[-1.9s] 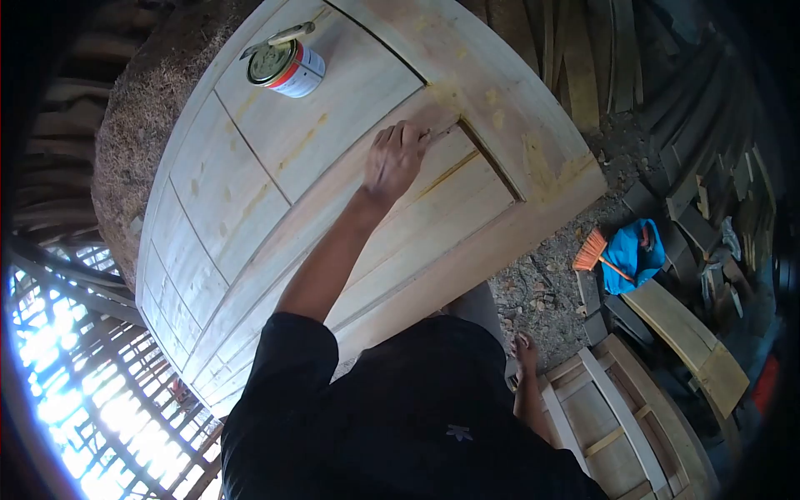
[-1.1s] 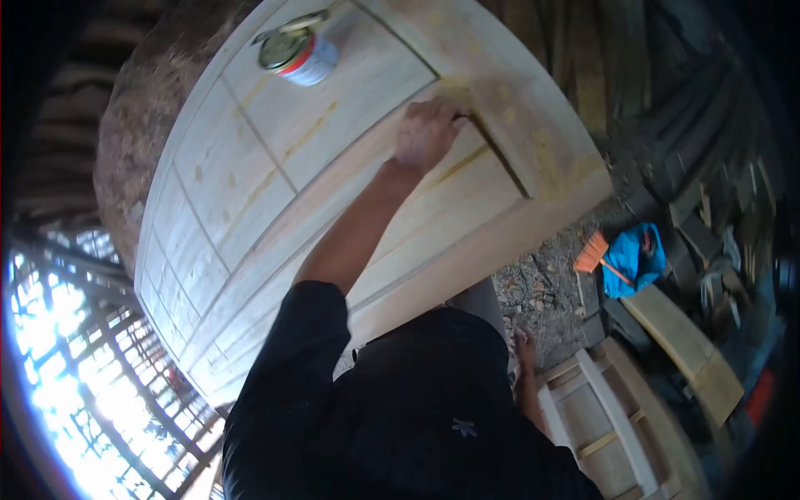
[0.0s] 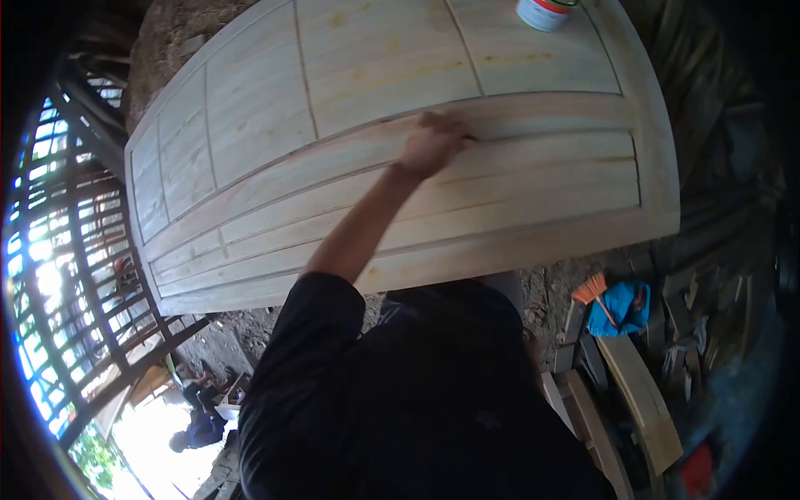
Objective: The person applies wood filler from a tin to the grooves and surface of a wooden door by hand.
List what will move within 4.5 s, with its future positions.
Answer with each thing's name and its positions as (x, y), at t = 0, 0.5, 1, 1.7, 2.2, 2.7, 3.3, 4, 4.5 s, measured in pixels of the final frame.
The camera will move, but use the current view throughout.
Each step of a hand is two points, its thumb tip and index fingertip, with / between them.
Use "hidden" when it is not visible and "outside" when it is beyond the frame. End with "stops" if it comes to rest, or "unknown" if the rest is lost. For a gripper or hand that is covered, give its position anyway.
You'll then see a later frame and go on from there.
small folded piece of sandpaper: (470, 139) (602, 128) (624, 127) (400, 155) (416, 149) (465, 140) (597, 127) (368, 163) (399, 155)
left hand: (456, 147)/(454, 140) (601, 134)/(596, 126) (621, 133)/(616, 125) (397, 162)/(401, 157) (403, 159)/(403, 152) (466, 144)/(462, 138) (598, 138)/(594, 128) (359, 172)/(364, 168) (384, 162)/(388, 155)
right hand: (515, 332)/(519, 323) (527, 332)/(528, 328) (539, 331)/(538, 327) (560, 307)/(562, 306) (523, 316)/(526, 310) (540, 305)/(545, 298) (544, 344)/(544, 340) (569, 291)/(566, 279) (480, 334)/(484, 323)

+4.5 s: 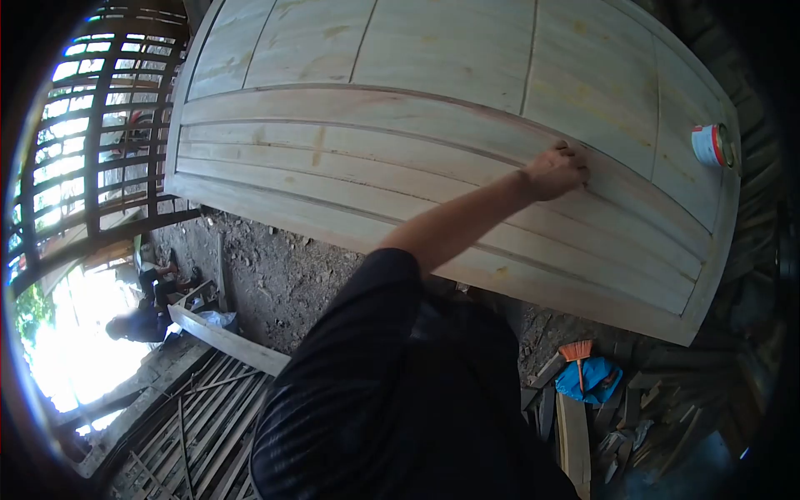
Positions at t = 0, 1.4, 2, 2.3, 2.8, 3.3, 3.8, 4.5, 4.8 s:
small folded piece of sandpaper: (584, 185) (392, 128) (530, 165) (563, 178) (503, 155) (523, 162) (551, 174) (636, 213) (671, 237)
left hand: (568, 181)/(571, 177) (403, 133)/(403, 126) (537, 175)/(529, 164) (554, 179)/(547, 169) (502, 158)/(507, 152) (518, 161)/(519, 157) (548, 177)/(550, 174) (637, 217)/(637, 210) (670, 239)/(668, 234)
right hand: (511, 355)/(516, 347) (430, 353)/(436, 349) (465, 358)/(466, 359) (480, 351)/(483, 348) (465, 354)/(469, 349) (478, 348)/(482, 344) (473, 353)/(479, 350) (468, 358)/(469, 357) (468, 357)/(471, 355)

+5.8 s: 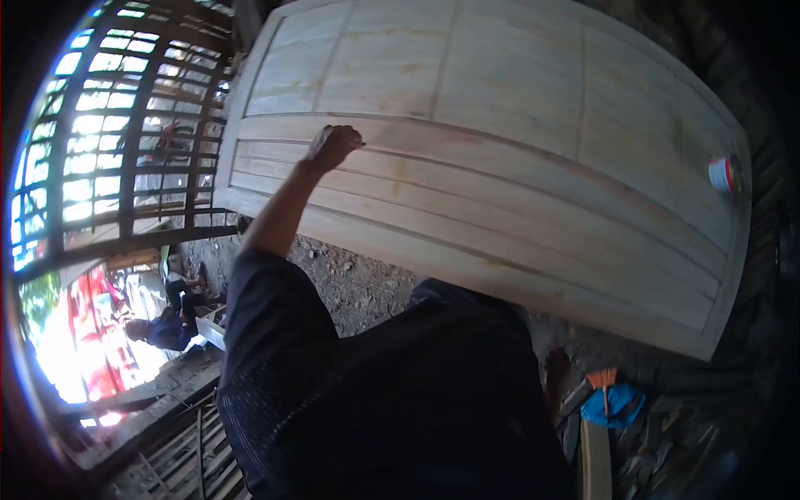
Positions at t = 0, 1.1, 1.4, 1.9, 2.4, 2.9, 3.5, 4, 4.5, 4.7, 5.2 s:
small folded piece of sandpaper: (360, 145) (597, 212) (508, 182) (400, 158) (346, 144) (293, 142) (236, 139) (243, 142) (242, 142) (241, 141) (256, 143)
left hand: (358, 144)/(363, 143) (402, 297)/(396, 285) (382, 323)/(380, 317) (347, 328)/(349, 328) (304, 317)/(308, 317) (283, 320)/(289, 321) (243, 283)/(251, 284) stops
right hand: (552, 368)/(559, 357) (607, 218)/(604, 214) (516, 185)/(514, 182) (407, 158)/(401, 154) (349, 149)/(346, 146) (295, 145)/(293, 140) (241, 139)/(240, 137) (242, 144)/(245, 143) (243, 143)/(246, 142) (241, 142)/(244, 142) (256, 142)/(258, 141)

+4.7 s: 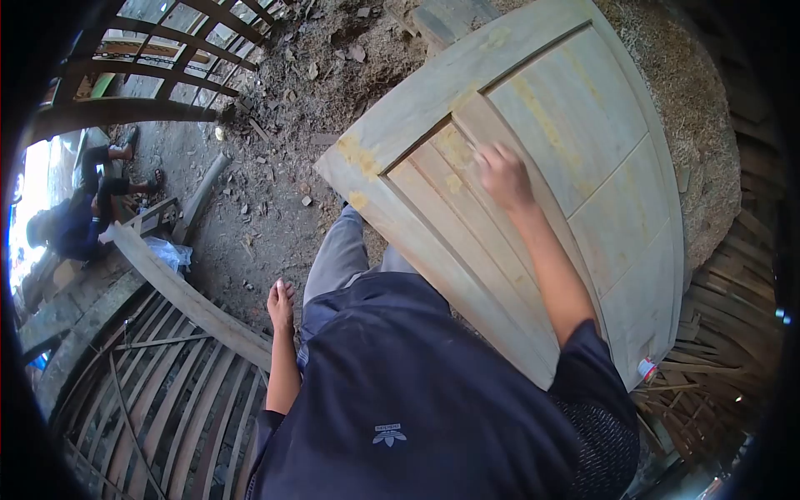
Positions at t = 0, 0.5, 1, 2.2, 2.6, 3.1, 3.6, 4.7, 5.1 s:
small folded piece of sandpaper: (476, 147) (495, 178) (462, 131) (494, 172) (534, 234) (518, 212) (493, 173) (491, 173) (487, 164)
left hand: (280, 281)/(285, 279) (279, 287)/(285, 284) (287, 286)/(292, 285) (284, 277)/(290, 276) (273, 247)/(278, 246) (278, 271)/(282, 271) (278, 282)/(284, 281) (288, 275)/(290, 272) (290, 273)/(292, 270)
right hand: (481, 156)/(482, 156) (500, 183)/(499, 179) (465, 136)/(465, 131) (498, 185)/(496, 178) (533, 242)/(534, 232) (521, 216)/(517, 208) (492, 171)/(488, 166) (496, 183)/(495, 178) (494, 174)/(492, 169)

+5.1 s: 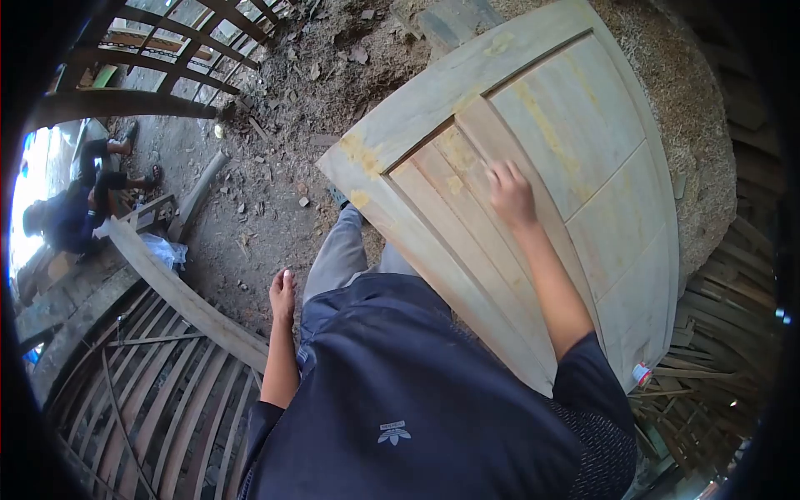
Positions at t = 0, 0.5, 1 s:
small folded piece of sandpaper: (489, 166) (480, 150) (469, 143)
right hand: (495, 176)/(493, 171) (481, 149)/(486, 149) (469, 142)/(474, 141)

